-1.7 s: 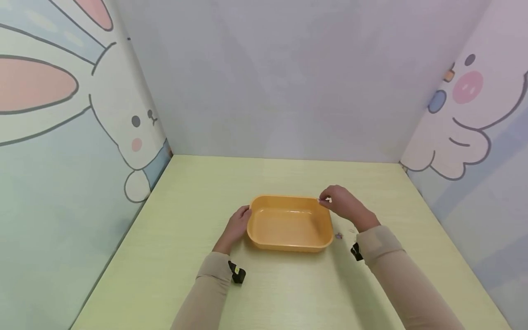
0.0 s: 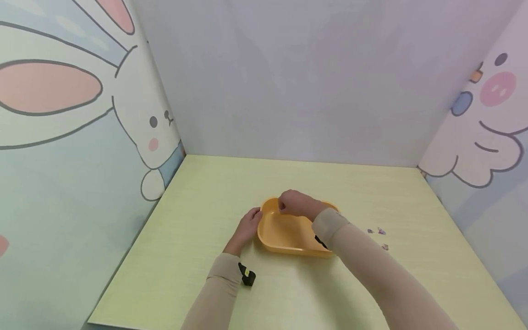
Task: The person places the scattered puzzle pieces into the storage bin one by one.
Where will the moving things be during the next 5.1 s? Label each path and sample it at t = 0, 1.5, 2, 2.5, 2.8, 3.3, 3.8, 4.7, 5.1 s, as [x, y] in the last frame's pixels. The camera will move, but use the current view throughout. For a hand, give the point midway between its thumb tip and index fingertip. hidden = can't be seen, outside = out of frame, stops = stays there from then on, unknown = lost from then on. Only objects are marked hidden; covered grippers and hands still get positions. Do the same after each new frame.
right hand: [282, 214] [277, 221] [277, 222] [277, 222] [277, 217] [283, 213] [293, 209] [319, 206] [330, 206]

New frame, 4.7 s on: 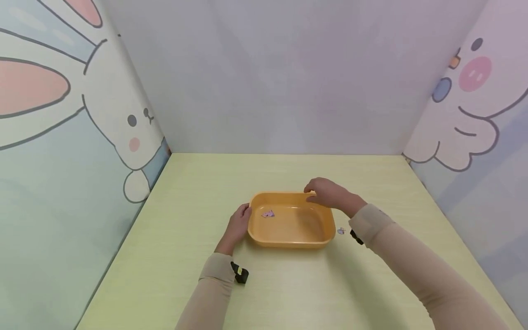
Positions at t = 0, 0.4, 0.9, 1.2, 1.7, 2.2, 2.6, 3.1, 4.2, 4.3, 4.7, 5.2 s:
right hand: [307, 199] [318, 198] [333, 201] [342, 202] [354, 206] [360, 211] [362, 215] [362, 219] [362, 223] stops

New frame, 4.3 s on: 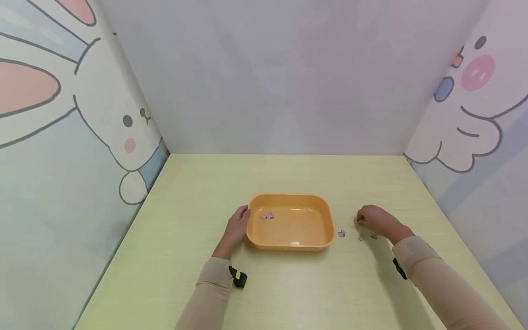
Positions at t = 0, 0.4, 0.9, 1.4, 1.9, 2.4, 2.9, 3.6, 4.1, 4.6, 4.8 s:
small purple puzzle piece: [358, 221] hidden hidden hidden [357, 219] [351, 214] [344, 208] [333, 204] [322, 202] [310, 201] [307, 201]
right hand: [361, 225] [362, 226] [362, 227] [361, 228] [359, 223] [353, 218] [347, 213] [335, 208] [323, 207] [311, 207] [307, 207]

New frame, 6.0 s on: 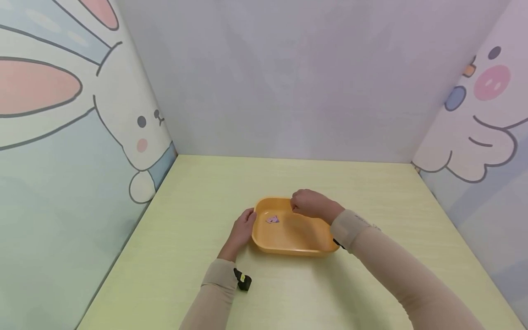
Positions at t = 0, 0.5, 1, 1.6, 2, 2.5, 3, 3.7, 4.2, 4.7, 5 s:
right hand: [296, 212] [294, 215] [292, 219] [288, 219] [287, 219] [286, 220] [287, 219] [289, 219] [288, 216] [290, 212] [294, 209]

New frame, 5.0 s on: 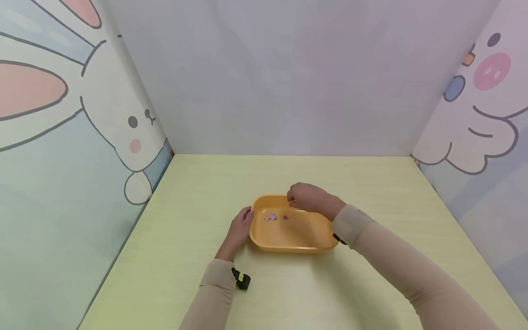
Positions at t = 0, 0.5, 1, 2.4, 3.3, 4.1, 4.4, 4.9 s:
right hand: [291, 207] [301, 205] [316, 202] [358, 210] [377, 223] stops

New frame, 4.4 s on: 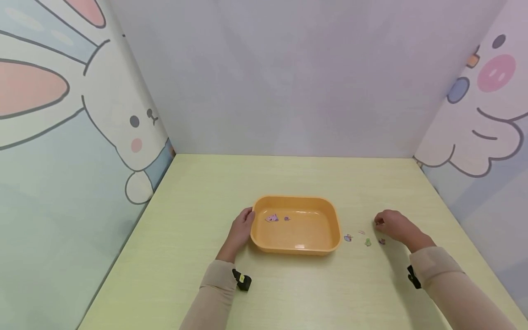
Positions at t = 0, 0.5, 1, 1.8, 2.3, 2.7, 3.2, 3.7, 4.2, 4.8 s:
purple and yellow puzzle piece: [378, 224] [378, 224] [379, 223] [379, 221] [378, 219] [375, 218] [370, 216] [364, 213] [360, 210] [350, 206]
right hand: [381, 229] [381, 229] [381, 229] [380, 226] [379, 225] [377, 224] [370, 221] [364, 218] [360, 215] [350, 212]

